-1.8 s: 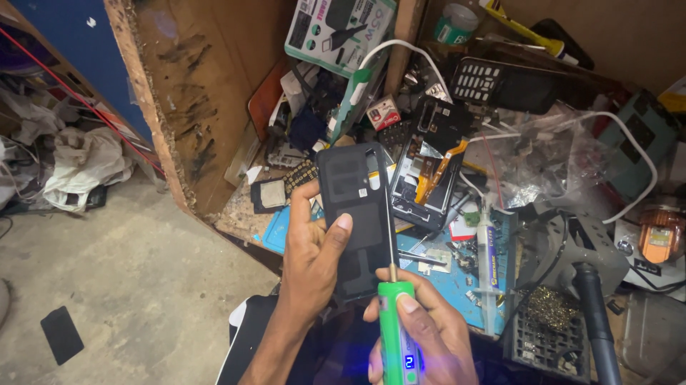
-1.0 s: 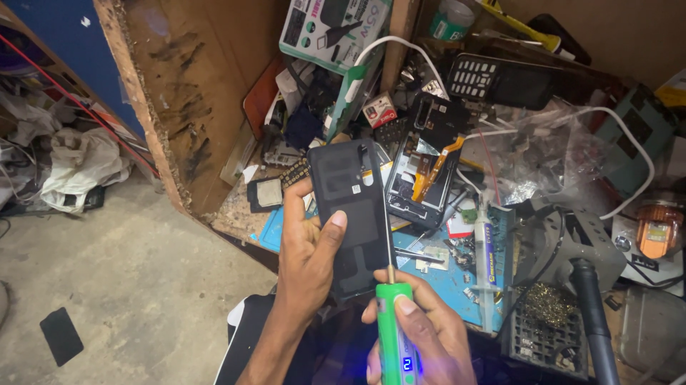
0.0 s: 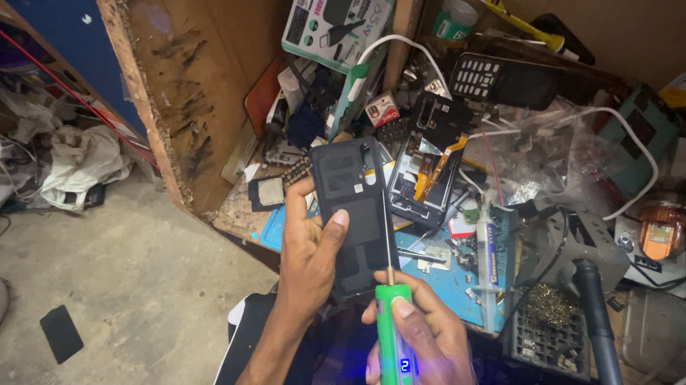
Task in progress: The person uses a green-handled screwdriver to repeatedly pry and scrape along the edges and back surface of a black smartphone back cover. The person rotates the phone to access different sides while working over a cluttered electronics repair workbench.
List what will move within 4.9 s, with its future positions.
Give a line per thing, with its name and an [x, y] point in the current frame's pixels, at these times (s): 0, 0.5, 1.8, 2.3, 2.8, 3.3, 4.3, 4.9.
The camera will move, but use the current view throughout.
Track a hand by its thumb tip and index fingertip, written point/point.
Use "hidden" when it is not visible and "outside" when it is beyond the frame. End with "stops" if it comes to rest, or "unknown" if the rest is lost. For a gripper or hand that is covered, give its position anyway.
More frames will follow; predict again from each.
green-handled electric screwdriver tool: [396, 317] [396, 315] [397, 301] [398, 304] [398, 303] [397, 302] [397, 305] [378, 329]
left hand: [343, 212]/[330, 179] [343, 212]/[330, 179] [347, 213]/[336, 179] [347, 214]/[337, 181] [347, 214]/[336, 181] [347, 214]/[337, 182] [348, 209]/[328, 160] [340, 205]/[343, 214]
right hand: [403, 303]/[381, 272] [403, 302]/[381, 271] [406, 288]/[383, 258] [408, 290]/[384, 262] [406, 288]/[383, 258] [407, 287]/[382, 258] [403, 296]/[386, 260] [373, 329]/[366, 285]

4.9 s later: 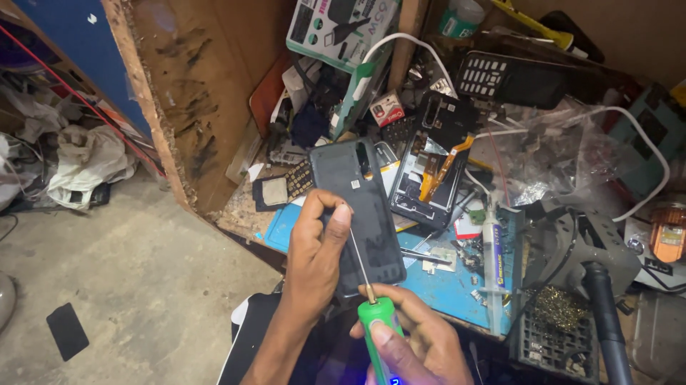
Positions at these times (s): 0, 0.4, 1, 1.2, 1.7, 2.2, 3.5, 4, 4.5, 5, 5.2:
black smartphone back cover: [358, 216] [360, 219] [358, 218] [351, 215] [358, 223] [398, 217] [321, 197] stops
green-handled electric screwdriver tool: [383, 330] [387, 334] [394, 337] [392, 337] [399, 325] [429, 311] [412, 315] [400, 323] stops
left hand: [345, 206]/[348, 215] [339, 208]/[341, 220] [331, 205]/[338, 224] [321, 203]/[330, 222] [336, 213]/[345, 242] [300, 203]/[308, 203] [335, 212]/[293, 173] [328, 207]/[291, 171] stops
right hand: [378, 330]/[370, 286] [390, 332]/[370, 303] [413, 333]/[371, 312] [406, 334]/[373, 311] [400, 337]/[388, 285] [437, 313]/[423, 268] [417, 307]/[399, 269] [402, 314]/[384, 279] [392, 317]/[379, 287] stops

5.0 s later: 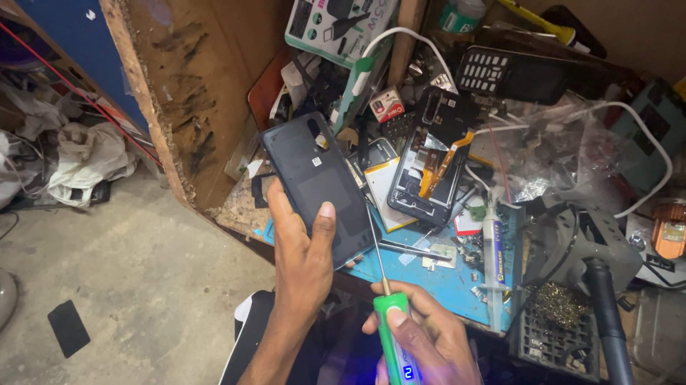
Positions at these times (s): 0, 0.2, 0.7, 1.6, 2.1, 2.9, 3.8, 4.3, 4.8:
left hand: [326, 204]/[293, 171] [325, 203]/[292, 170] [326, 205]/[288, 171] [329, 203]/[281, 158] [332, 203]/[286, 160] [335, 208]/[294, 160] stops

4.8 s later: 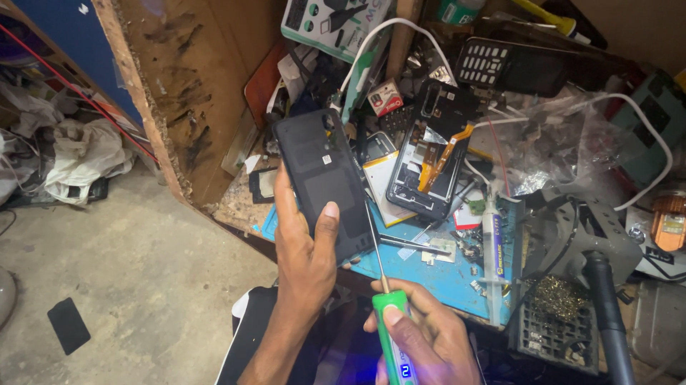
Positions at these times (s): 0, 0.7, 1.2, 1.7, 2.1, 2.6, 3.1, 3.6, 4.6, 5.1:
right hand: [390, 312]/[377, 281] [387, 307]/[377, 280] [388, 310]/[375, 277] [385, 301]/[376, 276] [385, 297]/[374, 271] [386, 302]/[374, 274] [389, 299]/[376, 273] [387, 308]/[375, 276] [391, 311]/[380, 284] [393, 319]/[382, 290]

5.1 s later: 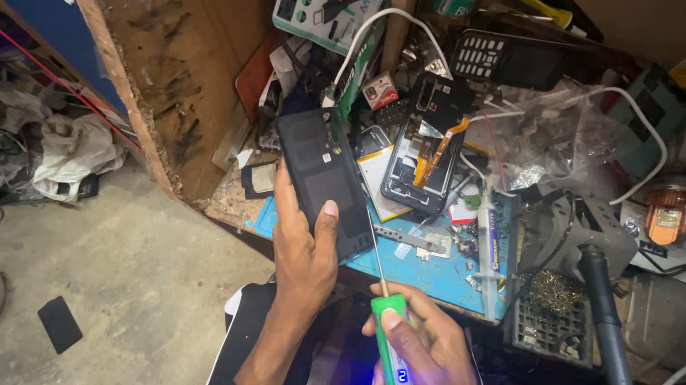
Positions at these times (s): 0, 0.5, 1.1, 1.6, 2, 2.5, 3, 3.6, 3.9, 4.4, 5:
black smartphone back cover: [325, 185] [323, 184] [311, 183] [300, 183] [299, 182] [316, 176] [327, 174] stops
left hand: [327, 203]/[289, 152] [328, 203]/[289, 153] [320, 202]/[277, 160] [312, 201]/[262, 166] [312, 199]/[262, 166] [329, 200]/[273, 151] [334, 196]/[279, 145] stops

